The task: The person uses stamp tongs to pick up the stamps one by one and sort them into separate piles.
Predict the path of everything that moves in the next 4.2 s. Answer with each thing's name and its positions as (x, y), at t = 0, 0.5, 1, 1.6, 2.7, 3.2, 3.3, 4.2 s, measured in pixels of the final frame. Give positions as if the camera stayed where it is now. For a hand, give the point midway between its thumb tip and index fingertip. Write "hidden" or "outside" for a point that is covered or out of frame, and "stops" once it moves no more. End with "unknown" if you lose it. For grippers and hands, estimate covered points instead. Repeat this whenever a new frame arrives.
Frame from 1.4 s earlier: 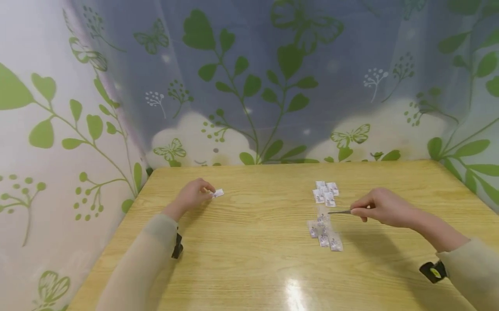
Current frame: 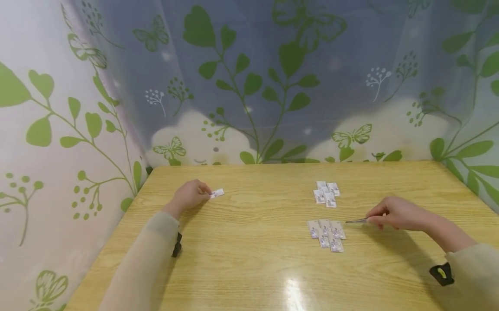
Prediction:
metal stamp tongs: (361, 221) (323, 201) (272, 194) (241, 191) (229, 192) (243, 186) (252, 185) (297, 233)
white stamp packet: (217, 194) (217, 194) (217, 193) (217, 193) (216, 192) (228, 186) (236, 185) (289, 247)
left hand: (213, 194) (213, 194) (213, 194) (213, 194) (213, 194) (216, 189) (220, 189) (269, 232)
right hand: (360, 218) (325, 200) (275, 192) (243, 190) (233, 191) (248, 185) (255, 184) (299, 227)

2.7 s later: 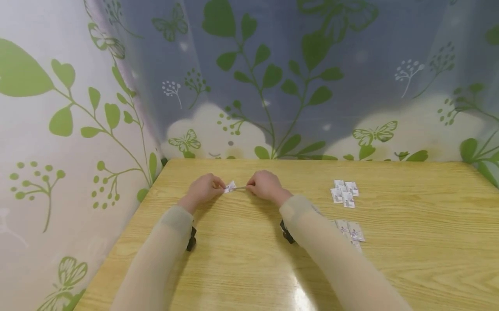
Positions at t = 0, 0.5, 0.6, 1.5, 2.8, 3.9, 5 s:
metal stamp tongs: (243, 187) (258, 182) (267, 181) (313, 233) (314, 236) (370, 199) (377, 193)
white stamp packet: (230, 187) (242, 181) (250, 181) (304, 247) (296, 251) (348, 205) (354, 202)
left hand: (226, 188) (230, 184) (234, 185) (284, 231) (290, 243) (265, 213) (207, 198)
right hand: (247, 186) (262, 182) (270, 181) (316, 228) (316, 234) (368, 199) (374, 192)

